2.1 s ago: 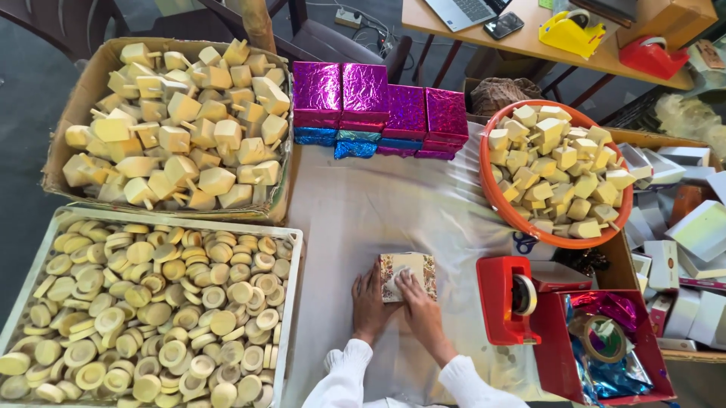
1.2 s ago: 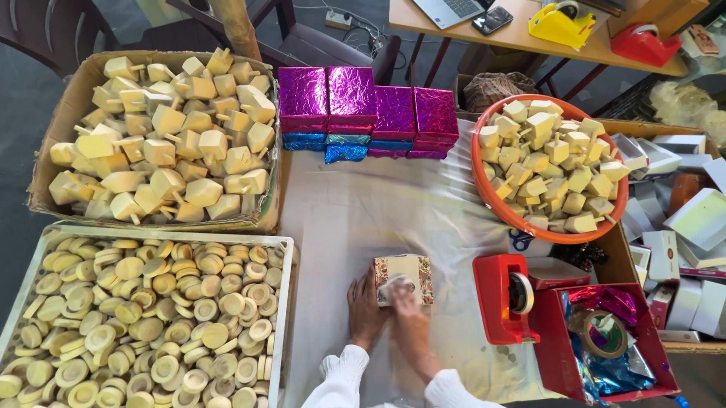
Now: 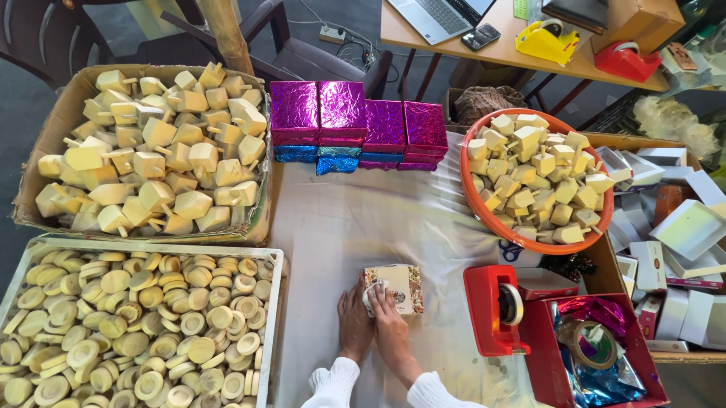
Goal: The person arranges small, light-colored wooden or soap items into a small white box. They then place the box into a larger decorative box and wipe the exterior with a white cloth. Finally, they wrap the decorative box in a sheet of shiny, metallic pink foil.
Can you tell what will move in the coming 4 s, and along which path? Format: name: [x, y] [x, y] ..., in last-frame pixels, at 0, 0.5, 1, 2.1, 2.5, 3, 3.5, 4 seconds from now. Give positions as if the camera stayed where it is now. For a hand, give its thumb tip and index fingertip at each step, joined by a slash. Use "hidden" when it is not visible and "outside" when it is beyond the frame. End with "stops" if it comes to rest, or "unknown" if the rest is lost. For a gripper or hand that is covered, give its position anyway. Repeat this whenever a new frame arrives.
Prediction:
white wiping cloth: [373, 295] [406, 263] [394, 300] [385, 322] [392, 313] [397, 293] [389, 271] [412, 292]
left hand: [377, 306]/[361, 278] [392, 318]/[359, 276] [388, 318]/[358, 277] [382, 323]/[371, 304] [371, 317]/[363, 293] [393, 322]/[366, 281] [393, 323]/[367, 284] [388, 320]/[362, 284]
right hand: [382, 315]/[372, 288] [411, 279]/[406, 255] [402, 320]/[396, 295] [393, 329]/[388, 306] [410, 314]/[406, 296] [404, 307]/[400, 293] [395, 290]/[386, 272] [412, 310]/[401, 295]

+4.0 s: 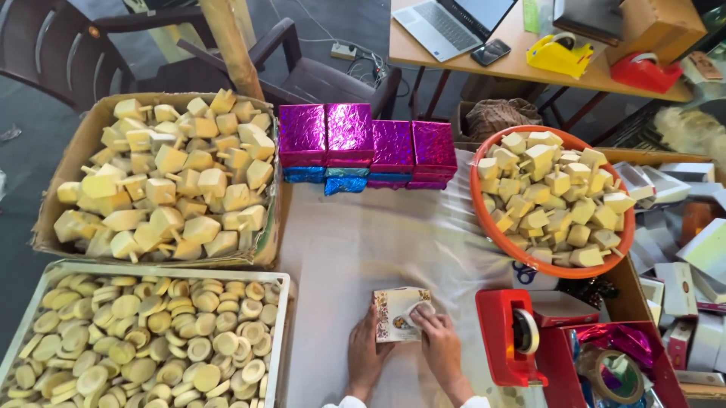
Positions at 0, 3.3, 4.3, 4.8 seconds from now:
white wiping cloth: [421, 314] [407, 310] [384, 297] [419, 294]
left hand: [397, 343]/[370, 306] outside [395, 336]/[367, 294] [397, 339]/[366, 294]
right hand: [421, 333]/[410, 317] [412, 327]/[402, 307] [393, 315]/[380, 298] [420, 312]/[409, 295]

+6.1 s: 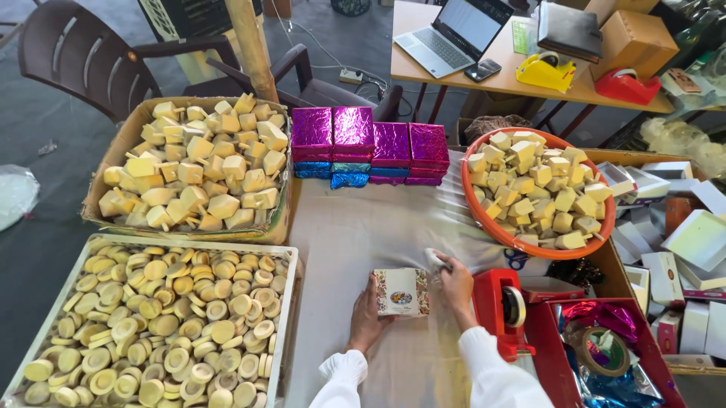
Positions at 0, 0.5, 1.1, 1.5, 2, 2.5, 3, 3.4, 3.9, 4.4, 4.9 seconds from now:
white wiping cloth: [436, 258] [390, 302] [436, 258] [441, 254] stops
pink foil sheet with silver back: [601, 317] [601, 317] [601, 317] [601, 317] [601, 317] [601, 317] [565, 315] [566, 322] [584, 322] [582, 334] [582, 335]
left hand: [397, 319]/[370, 275] [396, 318]/[372, 275] [398, 319]/[373, 275] [386, 315]/[357, 273] [399, 343]/[390, 329] [558, 337]/[555, 331] [530, 321]/[532, 313] [542, 323]/[541, 317] [566, 328]/[563, 316] [593, 340]/[570, 327] [590, 335]/[575, 322]
right hand: [440, 270]/[435, 258] [398, 318]/[382, 298] [428, 276]/[433, 253] [442, 339]/[436, 323] [585, 342]/[590, 328] [580, 346]/[581, 338] [607, 360]/[612, 352] [606, 365]/[609, 357] [603, 361]/[608, 352] [580, 352]/[599, 345] [584, 349]/[608, 345]

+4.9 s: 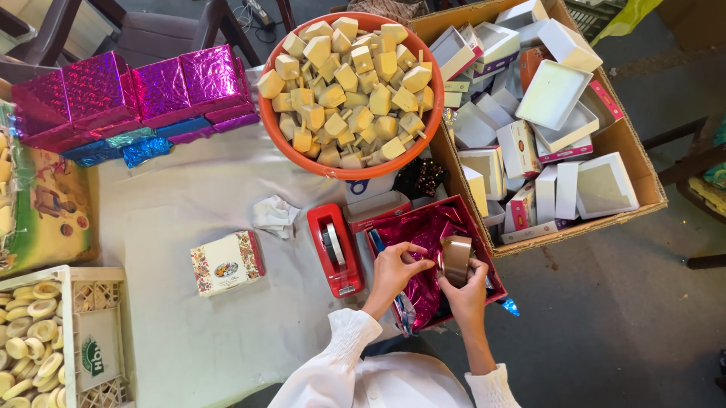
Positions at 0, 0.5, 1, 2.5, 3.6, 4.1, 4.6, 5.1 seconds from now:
pink foil sheet with silver back: [420, 266] [429, 257] [297, 214] [344, 304] [243, 355] [239, 342] [253, 316] [228, 350]
brown packing tape roll: [456, 258] [481, 290] [473, 294] [448, 256] [449, 284] stops
left hand: [431, 262]/[421, 251] [390, 219]/[380, 217] [225, 199]/[220, 209] [406, 298]/[418, 261] [197, 335]/[196, 323] [181, 329]/[183, 321] [180, 304]/[184, 297] [189, 310]/[196, 298]
right hand: [438, 273]/[465, 260] [457, 291]/[482, 275] [451, 297]/[475, 276] [449, 292]/[433, 270] [261, 351]/[261, 324] [255, 336]/[250, 305] [286, 353]/[283, 312] [229, 304]/[220, 282]

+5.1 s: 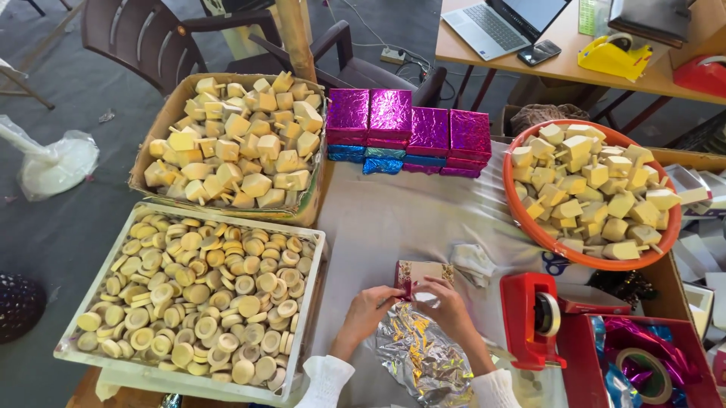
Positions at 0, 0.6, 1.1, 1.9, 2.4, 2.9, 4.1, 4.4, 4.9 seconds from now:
small decorative floral box: [424, 278] [424, 278] [424, 278] [424, 278] [424, 278] [445, 287] [432, 295] [429, 294] [401, 299]
pink foil sheet with silver back: [420, 349] [427, 337] [431, 337] [405, 310] [395, 305] [392, 300] [379, 269] [375, 251] [400, 262]
left hand: [395, 299]/[401, 291] [403, 302]/[398, 282] [386, 299]/[379, 290] [415, 332]/[413, 306] [400, 331]/[390, 301] [396, 329]/[382, 300] [383, 292]/[400, 319] [397, 317]/[391, 297] [408, 355]/[414, 333]
right hand: [414, 308]/[415, 285] [435, 295]/[434, 287] [459, 281]/[459, 281] [454, 277]/[449, 274] [458, 295]/[458, 286] [437, 299]/[447, 294] [455, 315]/[470, 290] [447, 316]/[458, 289] [420, 313]/[426, 288]

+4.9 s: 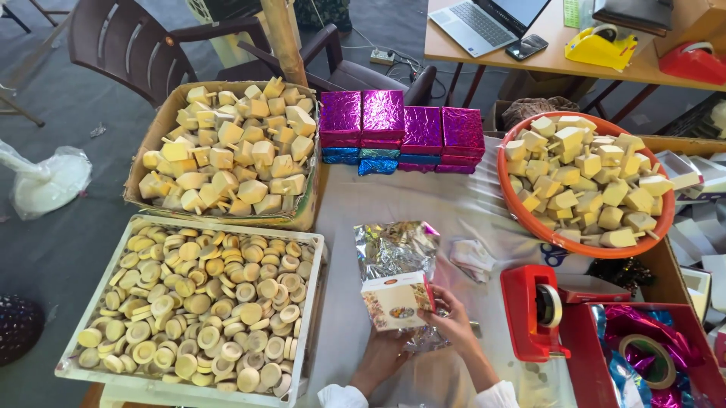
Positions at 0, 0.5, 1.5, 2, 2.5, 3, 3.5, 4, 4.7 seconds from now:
small decorative floral box: [398, 300] [425, 304] [401, 265] [413, 280] [409, 291] stops
pink foil sheet with silver back: [397, 263] [388, 282] [419, 261] [407, 303] [398, 285] stops
left hand: [408, 355]/[413, 333] [385, 310]/[393, 313] [373, 271]/[366, 261] [392, 287]/[381, 271] [389, 297]/[378, 281] [390, 297]/[377, 283] [390, 299]/[377, 283] [387, 298]/[376, 285] [370, 294]/[366, 289]
right hand: [419, 313]/[424, 288] [442, 312]/[452, 289] [415, 357]/[419, 329] [414, 375]/[414, 354] [437, 317]/[442, 313] [428, 311]/[435, 295] [429, 311]/[435, 297] [428, 308]/[435, 293] [440, 305]/[440, 292]

